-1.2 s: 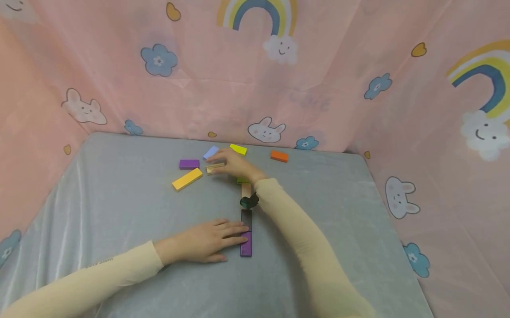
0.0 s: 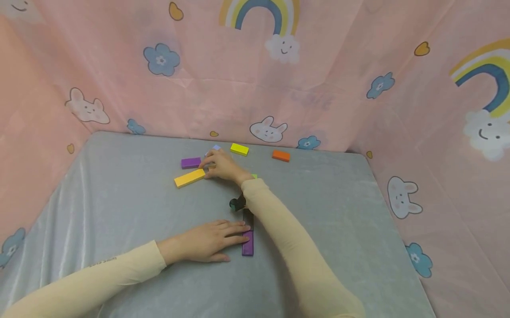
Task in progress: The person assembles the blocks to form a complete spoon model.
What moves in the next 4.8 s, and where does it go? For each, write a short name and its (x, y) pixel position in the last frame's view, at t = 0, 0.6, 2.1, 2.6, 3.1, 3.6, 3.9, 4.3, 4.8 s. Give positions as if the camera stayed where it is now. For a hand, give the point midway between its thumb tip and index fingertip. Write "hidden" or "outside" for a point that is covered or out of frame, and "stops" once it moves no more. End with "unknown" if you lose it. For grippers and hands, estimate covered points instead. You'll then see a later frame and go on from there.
long amber block: (190, 178) (190, 177) (246, 163) (248, 168) stops
right hand: (209, 172) (210, 172) (265, 162) (267, 168) stops

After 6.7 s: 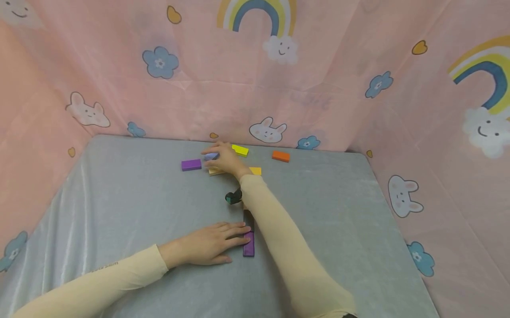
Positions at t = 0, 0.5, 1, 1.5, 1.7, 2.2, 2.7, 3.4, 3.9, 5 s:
purple block: (191, 164) (191, 164) (191, 164) (191, 164) (191, 164) (191, 165) (191, 165) (194, 160) (216, 155) (268, 157)
right hand: (211, 158) (208, 159) (209, 162) (210, 164) (208, 164) (207, 163) (206, 164) (209, 159) (232, 156) (280, 161)

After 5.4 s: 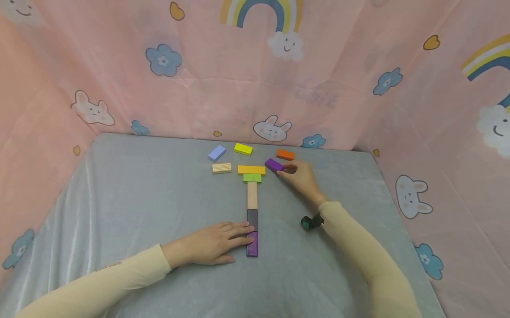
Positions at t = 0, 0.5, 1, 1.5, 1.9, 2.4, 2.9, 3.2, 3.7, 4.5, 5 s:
purple block: (274, 166) (274, 168) (274, 168) (275, 168) (274, 163) (270, 159) (267, 158) stops
right hand: (286, 170) (286, 173) (283, 166) (283, 166) (282, 162) (277, 158) (275, 158) (274, 158) (273, 159) (273, 160) (291, 151)

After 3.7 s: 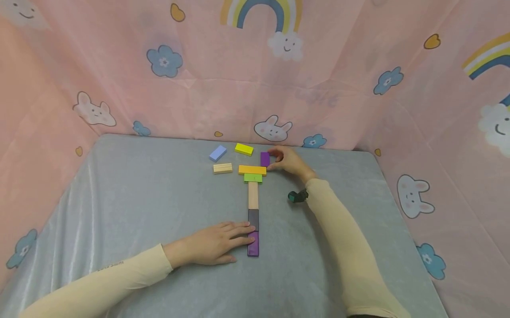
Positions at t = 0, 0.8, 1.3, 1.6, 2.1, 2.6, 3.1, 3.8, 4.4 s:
striped natural wood block: (222, 168) (222, 168) (222, 168) (222, 168) (222, 168) (222, 168) (222, 168) (227, 160) (250, 160)
right hand: (274, 159) (274, 160) (292, 151) (299, 152) (284, 170) (265, 212) (263, 222) stops

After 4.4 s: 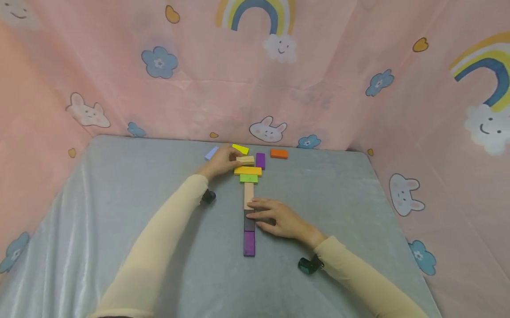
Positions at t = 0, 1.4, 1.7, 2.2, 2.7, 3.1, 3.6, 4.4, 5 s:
bright yellow block: (241, 149) (241, 149) (241, 149) (241, 149) (239, 150) (239, 149) (243, 150) (247, 155) (248, 156)
left hand: (250, 159) (253, 161) (252, 160) (242, 147) (242, 148) (241, 149) (245, 149) (248, 153) (249, 153)

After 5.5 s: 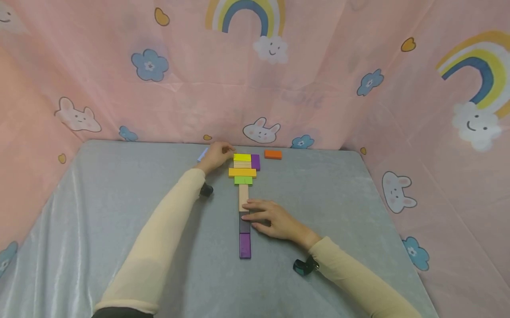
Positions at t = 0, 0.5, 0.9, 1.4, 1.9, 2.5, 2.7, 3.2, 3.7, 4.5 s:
light blue block: (203, 155) (203, 155) (206, 155) (206, 156) (209, 157) (226, 159) stops
left hand: (241, 151) (214, 149) (213, 153) (214, 155) (218, 157) (233, 159) stops

